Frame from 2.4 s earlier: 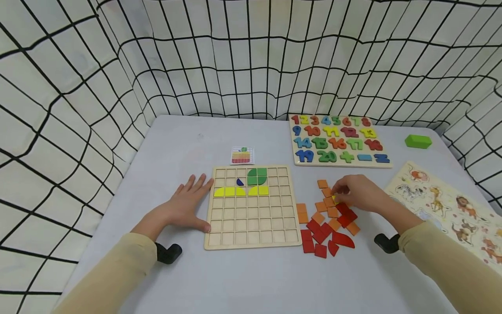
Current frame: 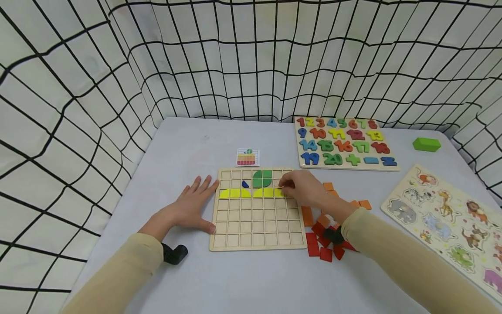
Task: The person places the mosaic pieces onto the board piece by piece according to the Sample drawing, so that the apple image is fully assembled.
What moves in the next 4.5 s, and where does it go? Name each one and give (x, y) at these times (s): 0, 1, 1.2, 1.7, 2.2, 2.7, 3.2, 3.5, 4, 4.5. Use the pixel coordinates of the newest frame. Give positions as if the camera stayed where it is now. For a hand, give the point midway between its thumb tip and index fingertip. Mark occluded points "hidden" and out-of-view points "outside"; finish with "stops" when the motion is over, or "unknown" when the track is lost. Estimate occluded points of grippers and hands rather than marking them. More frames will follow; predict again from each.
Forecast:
orange square tile: hidden (325, 207) (319, 200) (282, 201) stops
orange square tile: (328, 187) (328, 187) (328, 187) (328, 187) (328, 187) (328, 187) (328, 187) (327, 186) (285, 210) (281, 213)
right hand: (272, 189) (313, 207) (307, 201) (273, 197) (269, 200) (292, 185) (317, 186) (316, 186) (277, 206) (271, 211)

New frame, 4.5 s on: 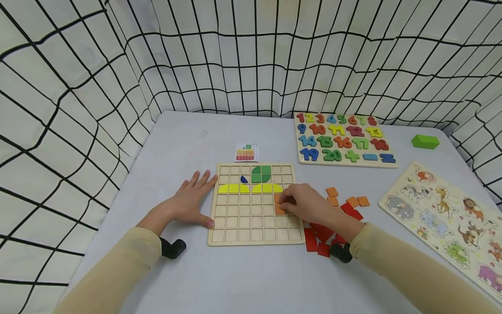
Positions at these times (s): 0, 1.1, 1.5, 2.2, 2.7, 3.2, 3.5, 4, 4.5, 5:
orange square tile: (332, 192) (331, 192) (320, 189) (269, 197) stops
orange square tile: (321, 216) (321, 216) (321, 216) (321, 216) (321, 216) (321, 216) (321, 216) (322, 216) (302, 205) (268, 208)
right hand: (270, 207) (319, 192) (310, 189) (259, 194) (257, 196) (272, 194) (299, 204) (309, 216) (290, 204) (258, 205)

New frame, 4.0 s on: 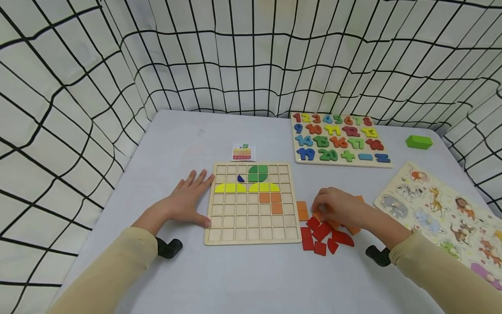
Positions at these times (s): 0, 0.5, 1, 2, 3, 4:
orange square tile: (318, 215) (298, 204) (265, 207) stops
orange square tile: (301, 206) (301, 206) hidden hidden (302, 207) (264, 191)
right hand: (305, 216) (286, 203) (255, 205) (257, 214) (290, 206) (255, 190)

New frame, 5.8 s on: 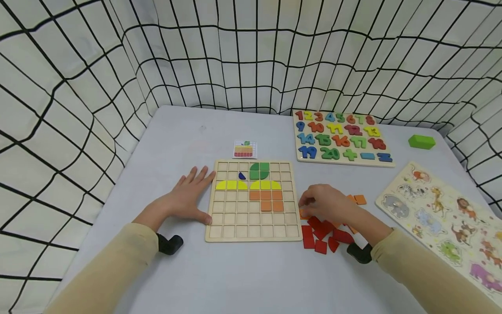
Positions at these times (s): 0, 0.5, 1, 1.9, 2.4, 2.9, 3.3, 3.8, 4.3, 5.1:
orange square tile: (304, 214) (307, 211) (260, 203) (252, 206) stops
orange square tile: (330, 199) (330, 199) (330, 199) (330, 199) (330, 199) (330, 199) (330, 199) (312, 192) (250, 192) (243, 195)
right hand: (290, 209) (295, 210) (252, 201) (245, 210) (264, 202) (324, 192) (318, 199) (301, 193) (242, 190) (233, 193)

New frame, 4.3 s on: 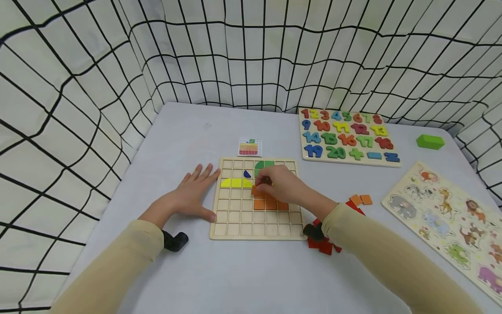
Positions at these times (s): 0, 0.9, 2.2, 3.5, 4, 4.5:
orange square tile: (355, 200) (355, 200) (356, 200) (249, 200) (247, 204) (246, 204)
right hand: (247, 188) (238, 191) (343, 198) (240, 198) (237, 202) (239, 208)

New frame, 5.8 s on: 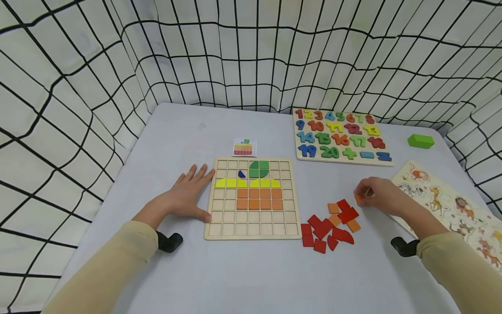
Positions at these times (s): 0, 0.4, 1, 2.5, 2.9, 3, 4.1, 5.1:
orange square tile: (359, 198) (323, 187) (237, 188) (231, 193) (231, 193) (231, 193) (231, 193) hidden
orange square tile: (333, 208) (333, 208) (333, 208) (333, 208) (333, 208) (333, 208) (265, 195) (229, 205)
right hand: (345, 198) (312, 186) (228, 185) (253, 190) (310, 198) (314, 201) (255, 194) (219, 202)

